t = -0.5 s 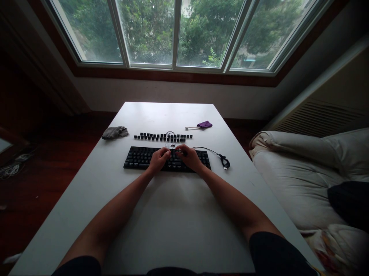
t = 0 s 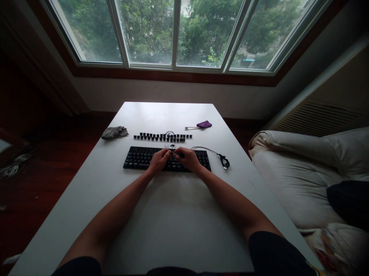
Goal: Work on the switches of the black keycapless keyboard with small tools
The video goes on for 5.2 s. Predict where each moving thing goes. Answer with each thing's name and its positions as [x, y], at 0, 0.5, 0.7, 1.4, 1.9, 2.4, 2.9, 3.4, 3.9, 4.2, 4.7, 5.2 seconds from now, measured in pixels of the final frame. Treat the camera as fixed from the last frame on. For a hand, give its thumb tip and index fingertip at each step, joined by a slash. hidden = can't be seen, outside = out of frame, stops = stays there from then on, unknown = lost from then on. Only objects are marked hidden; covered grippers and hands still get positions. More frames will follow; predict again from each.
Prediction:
wire keycap puller: [181, 154] [180, 151] [180, 152] [181, 151] [192, 139] [190, 138] [189, 135] [188, 140] [188, 144] [187, 147] stops
black keycap: [171, 152] [172, 152] [172, 152] [175, 150] [188, 139] stops
left hand: [170, 152]/[171, 157] [172, 156]/[174, 151] [171, 156]/[173, 151] [172, 156]/[173, 150] [180, 170]/[181, 160] stops
right hand: [176, 155]/[175, 154] [176, 154]/[177, 155] [176, 153]/[176, 153] [179, 154]/[177, 149] [189, 141]/[189, 138] [187, 141]/[188, 137] [187, 136]/[187, 136] [188, 139]/[185, 143] [186, 141]/[185, 144] [183, 150]/[183, 149] [184, 151]/[183, 147] [188, 146]/[187, 146]

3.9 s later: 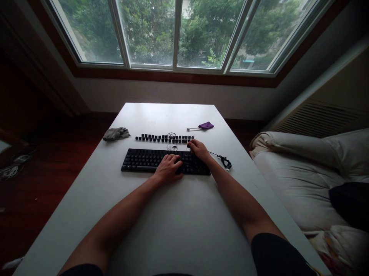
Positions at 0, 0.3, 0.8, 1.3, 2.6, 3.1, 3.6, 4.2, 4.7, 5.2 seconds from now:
left hand: [182, 174]/[183, 166] [182, 174]/[183, 165] [182, 175]/[183, 165] [182, 174]/[183, 165] [178, 159]/[179, 158] [178, 159]/[181, 158] [179, 160]/[180, 158] [178, 158]/[178, 157] [179, 160]/[179, 159] [175, 156]/[179, 156]
right hand: [189, 143]/[188, 146] [186, 152]/[186, 151] [188, 153]/[186, 149] [192, 148]/[190, 148] [185, 154]/[182, 153] [186, 152]/[184, 152] stops

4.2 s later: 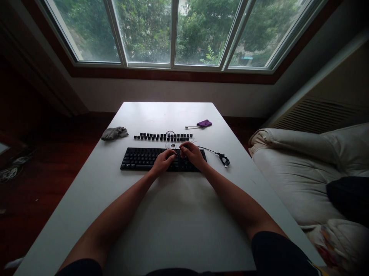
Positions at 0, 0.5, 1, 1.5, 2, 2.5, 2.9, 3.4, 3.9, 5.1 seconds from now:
left hand: [176, 156]/[176, 155] [177, 157]/[177, 157] [173, 154]/[177, 154] [176, 158]/[175, 151] [175, 156]/[173, 152] [173, 154]/[171, 150] [172, 153]/[171, 149] [168, 149]/[169, 147] [172, 151]/[171, 147] [173, 152]/[175, 153]
right hand: [182, 148]/[181, 148] [181, 150]/[179, 149] [183, 148]/[181, 147] [183, 148]/[183, 146] [182, 149]/[183, 148] [182, 148]/[183, 148] [183, 149]/[183, 148] [183, 149]/[184, 148] [189, 142]/[187, 148] [176, 156]/[177, 152]

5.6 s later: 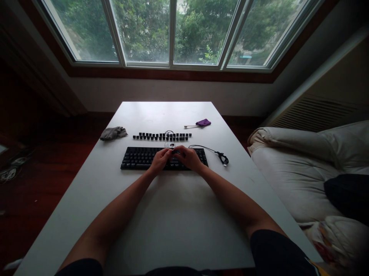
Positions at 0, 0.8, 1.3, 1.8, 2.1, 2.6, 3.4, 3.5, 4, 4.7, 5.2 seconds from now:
wire keycap puller: [179, 153] [194, 139] [193, 138] [194, 136] [192, 139] [190, 141] [194, 144] [199, 142] [188, 147] stops
black keycap: [174, 151] [190, 139] stops
left hand: [172, 151]/[174, 154] [181, 170]/[183, 164] [182, 169]/[183, 166] [182, 169]/[183, 166] [183, 170]/[184, 165] [182, 169]/[184, 165] [182, 171]/[184, 165] [182, 171]/[184, 165] [178, 160]/[178, 154] [175, 157]/[175, 154] [175, 156]/[176, 154]
right hand: [175, 155]/[175, 151] [191, 140]/[191, 136] [191, 140]/[191, 136] [193, 132]/[189, 137] [193, 133]/[190, 140] [187, 138]/[187, 143] [192, 144]/[191, 145] [196, 140]/[195, 142] [184, 147]/[183, 147] [181, 151]/[180, 150] [182, 150]/[180, 150]

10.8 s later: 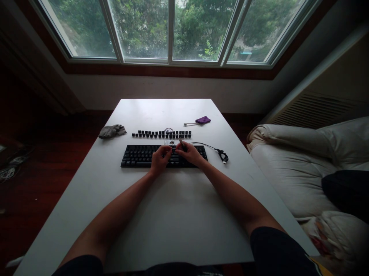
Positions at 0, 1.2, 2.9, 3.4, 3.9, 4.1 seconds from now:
wire keycap puller: [183, 145] [190, 139] [197, 134] [210, 135] [211, 137] [206, 139]
black keycap: [176, 150] [187, 141] [192, 136] stops
left hand: [172, 152]/[171, 149] [175, 157]/[177, 154] [176, 160]/[179, 158] [182, 168]/[183, 157] stops
right hand: [176, 151]/[177, 150] [188, 142]/[188, 139] [194, 137]/[195, 133] [209, 135]/[203, 136] [214, 136]/[205, 137] [208, 136]/[203, 136]

